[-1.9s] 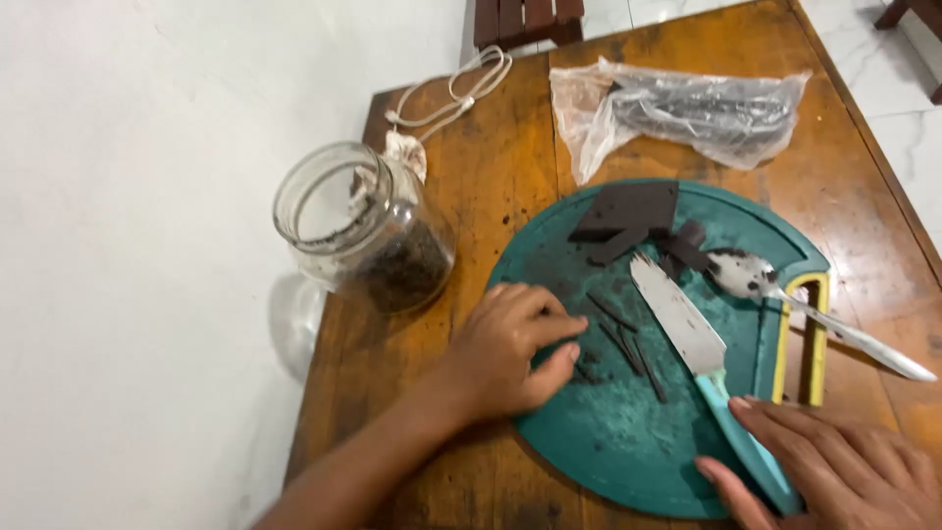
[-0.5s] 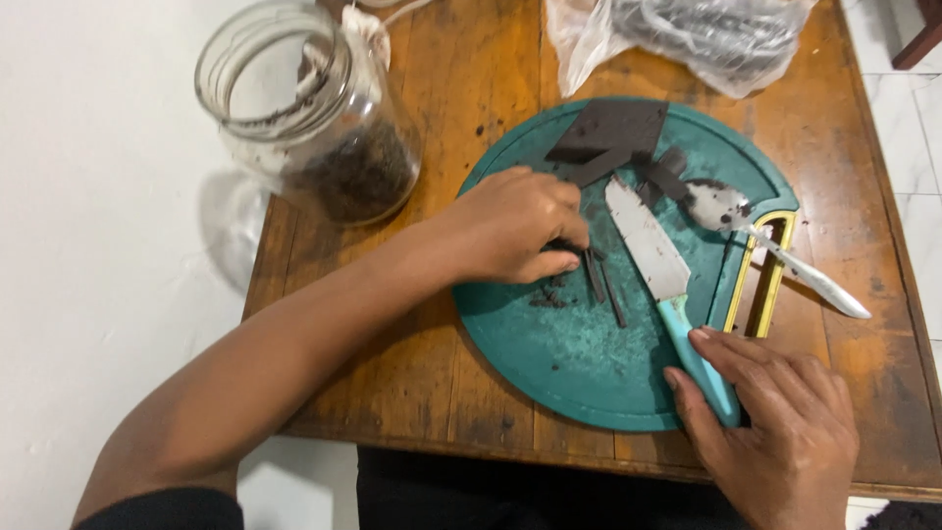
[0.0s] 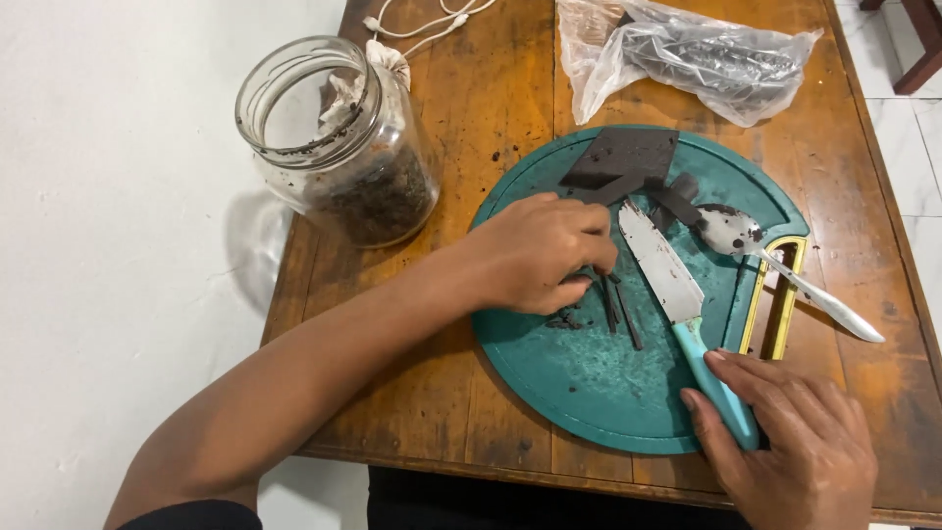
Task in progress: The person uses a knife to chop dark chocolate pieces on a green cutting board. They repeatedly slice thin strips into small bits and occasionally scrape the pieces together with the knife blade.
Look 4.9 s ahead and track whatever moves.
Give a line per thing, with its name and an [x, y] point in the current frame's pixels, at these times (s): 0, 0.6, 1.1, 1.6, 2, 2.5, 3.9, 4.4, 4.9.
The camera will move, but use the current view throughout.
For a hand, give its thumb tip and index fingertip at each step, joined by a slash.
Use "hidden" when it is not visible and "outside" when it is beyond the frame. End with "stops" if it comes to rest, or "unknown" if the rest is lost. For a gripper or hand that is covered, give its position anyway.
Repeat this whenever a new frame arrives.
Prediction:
knife with mint-green handle: [683, 317] [683, 317] [710, 322] [723, 355] [730, 373] [704, 401] [614, 405] [594, 382] [586, 379]
thin dark chocolate strip: hidden hidden [508, 288] [504, 297] [505, 295] [521, 305] hidden hidden hidden
left hand: [585, 282]/[598, 273] [603, 300]/[598, 297] [502, 283]/[512, 271] [487, 301]/[502, 289] [484, 302]/[503, 289] [517, 315]/[507, 297] [533, 312]/[526, 303] [528, 317]/[520, 314] [520, 315]/[529, 305]
right hand: [686, 391]/[711, 360] [689, 387]/[711, 358] [765, 383]/[751, 336] unknown

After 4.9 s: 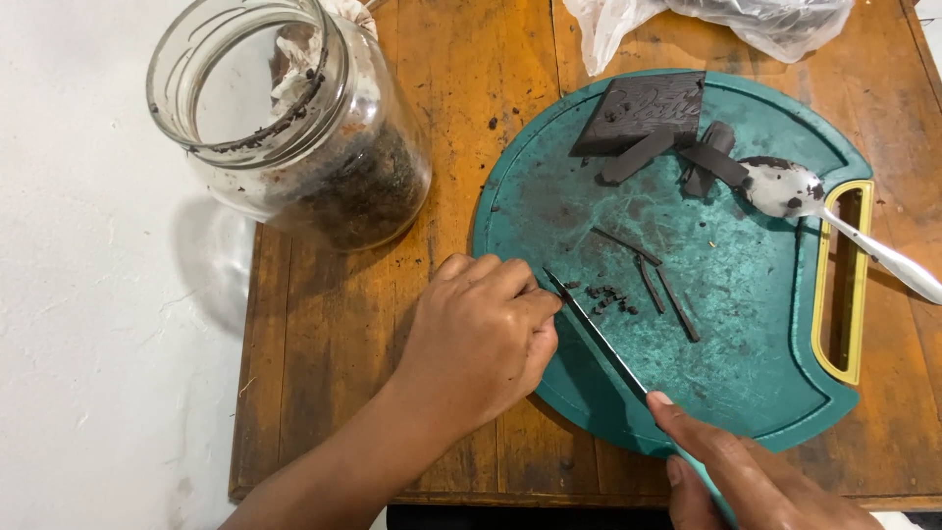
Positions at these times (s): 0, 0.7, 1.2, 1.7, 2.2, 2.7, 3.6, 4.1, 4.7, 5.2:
knife with mint-green handle: [640, 392] [628, 382] [636, 366] [626, 369] [626, 375] [633, 365] [630, 358] [619, 349] stops
left hand: [547, 318]/[556, 305] [548, 318]/[550, 309] [558, 316]/[563, 306] [558, 317]/[561, 303] [550, 317]/[554, 310] [554, 328]/[558, 312] [557, 324]/[560, 311] [550, 327]/[557, 313] [552, 319]/[548, 310] [547, 321]/[542, 325]
right hand: [670, 470]/[655, 384] [656, 458]/[640, 379] [654, 439]/[645, 365] [654, 435]/[640, 368] [650, 441]/[639, 371] [651, 437]/[642, 362] [649, 430]/[641, 355] [650, 418]/[639, 350] [647, 415]/[639, 348] [641, 415]/[634, 348]

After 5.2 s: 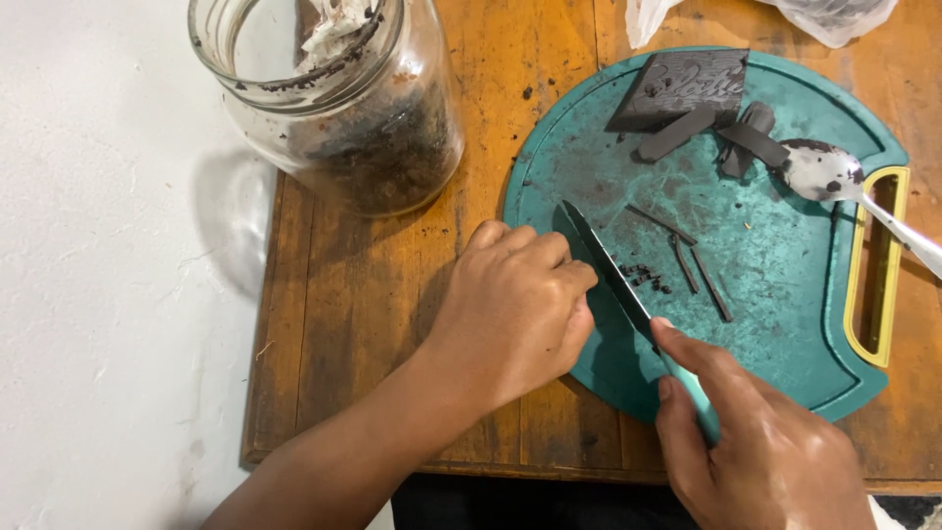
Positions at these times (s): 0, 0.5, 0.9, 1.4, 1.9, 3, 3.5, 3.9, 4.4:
knife with mint-green handle: [643, 322] [638, 321] [642, 332] [640, 335] [638, 335] [626, 331] [617, 326] stops
left hand: [580, 294]/[574, 298] [587, 293]/[582, 291] [587, 292]/[579, 291] [581, 294]/[584, 287] [573, 292]/[565, 300] [574, 292]/[568, 291] [572, 296]/[558, 298] [565, 291]/[554, 303] [566, 292]/[547, 309]
right hand: [668, 392]/[664, 325] [666, 391]/[661, 325] [665, 404]/[659, 335] [674, 404]/[662, 338] [668, 404]/[660, 334] [651, 403]/[645, 333] stops

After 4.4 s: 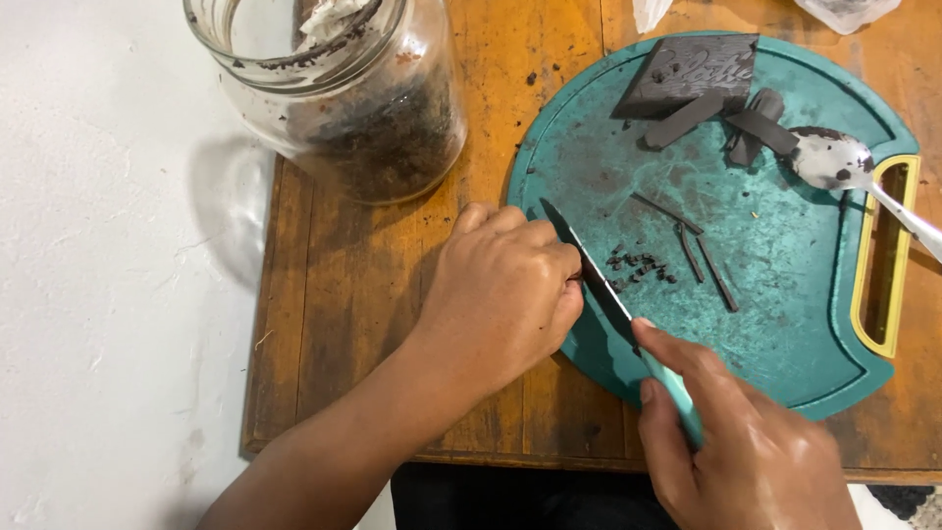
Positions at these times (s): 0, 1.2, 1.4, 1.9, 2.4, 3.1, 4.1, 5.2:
knife with mint-green handle: [623, 321] [733, 306] [729, 308] [722, 310] [721, 313] [693, 353] [849, 312] [858, 318]
left hand: [571, 281]/[551, 299] [601, 266]/[591, 272] [583, 261]/[612, 252] [595, 255]/[580, 252] [557, 243]/[579, 227] [583, 289]/[625, 225] [637, 269]/[641, 256] [676, 244]/[682, 229]
right hand: [655, 389]/[645, 325] [745, 399]/[746, 320] [743, 407]/[740, 323] [739, 405]/[736, 323] [739, 410]/[730, 330] [744, 456]/[697, 382] [857, 373]/[879, 325] [866, 379]/[886, 334]

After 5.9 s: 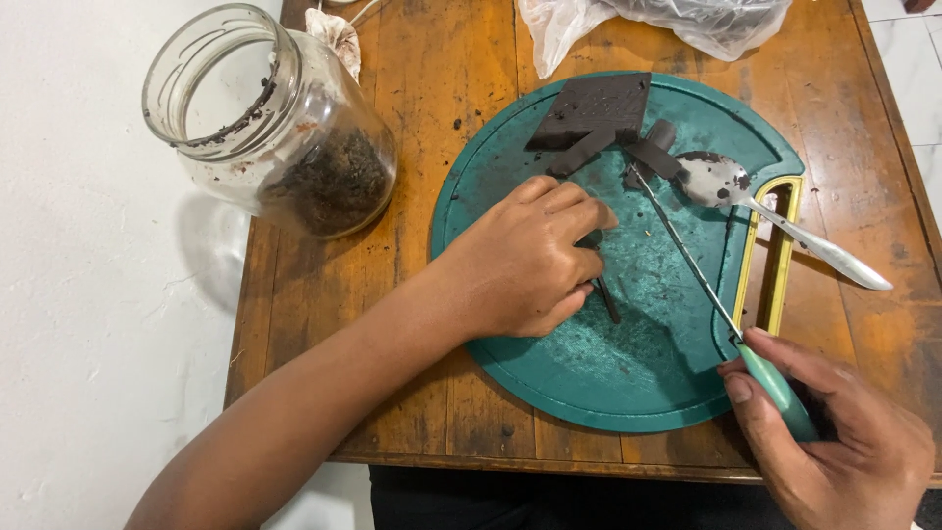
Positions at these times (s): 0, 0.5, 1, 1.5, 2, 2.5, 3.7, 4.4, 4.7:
knife with mint-green handle: [727, 319] [727, 323] [669, 351] [601, 350] [592, 372] [587, 371] [557, 350] [548, 329] [576, 347]
thin dark chocolate strip: hidden hidden [437, 229] [464, 272] hidden hidden hidden hidden hidden
left hand: [589, 287]/[580, 276] [596, 261]/[596, 252] [430, 232]/[430, 239] [462, 272]/[466, 282] [482, 286]/[481, 290] [495, 288]/[486, 290] [482, 290]/[480, 299] [479, 296]/[486, 288] [486, 289]/[493, 280]
right hand: [736, 369]/[756, 334] [733, 374]/[753, 336] [688, 401]/[694, 358] [617, 407]/[612, 348] [633, 429]/[619, 369] [622, 437]/[602, 378] [579, 405]/[569, 352] [569, 392]/[564, 340] [588, 409]/[594, 347]

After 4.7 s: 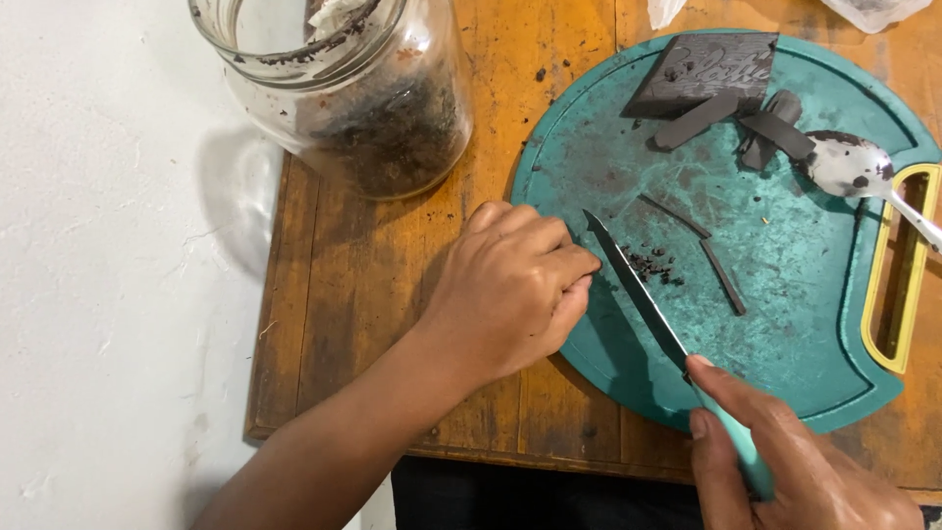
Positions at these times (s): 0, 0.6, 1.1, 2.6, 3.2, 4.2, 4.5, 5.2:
knife with mint-green handle: [676, 350] [660, 350] [672, 352] [657, 333] [647, 341] [629, 334] [654, 317] [641, 353]
left hand: [583, 279]/[590, 270] [579, 279]/[582, 273] [581, 276]/[572, 277] [571, 271]/[556, 275] [571, 273]/[556, 272] [569, 273]/[557, 268] [583, 270]/[565, 266] [551, 279]/[542, 282]
right hand: [689, 421]/[698, 352] [685, 416]/[677, 351] [692, 417]/[693, 354] [686, 390]/[679, 336] [678, 399]/[668, 345] [673, 388]/[658, 342] [671, 386]/[678, 329] [678, 404]/[661, 357]

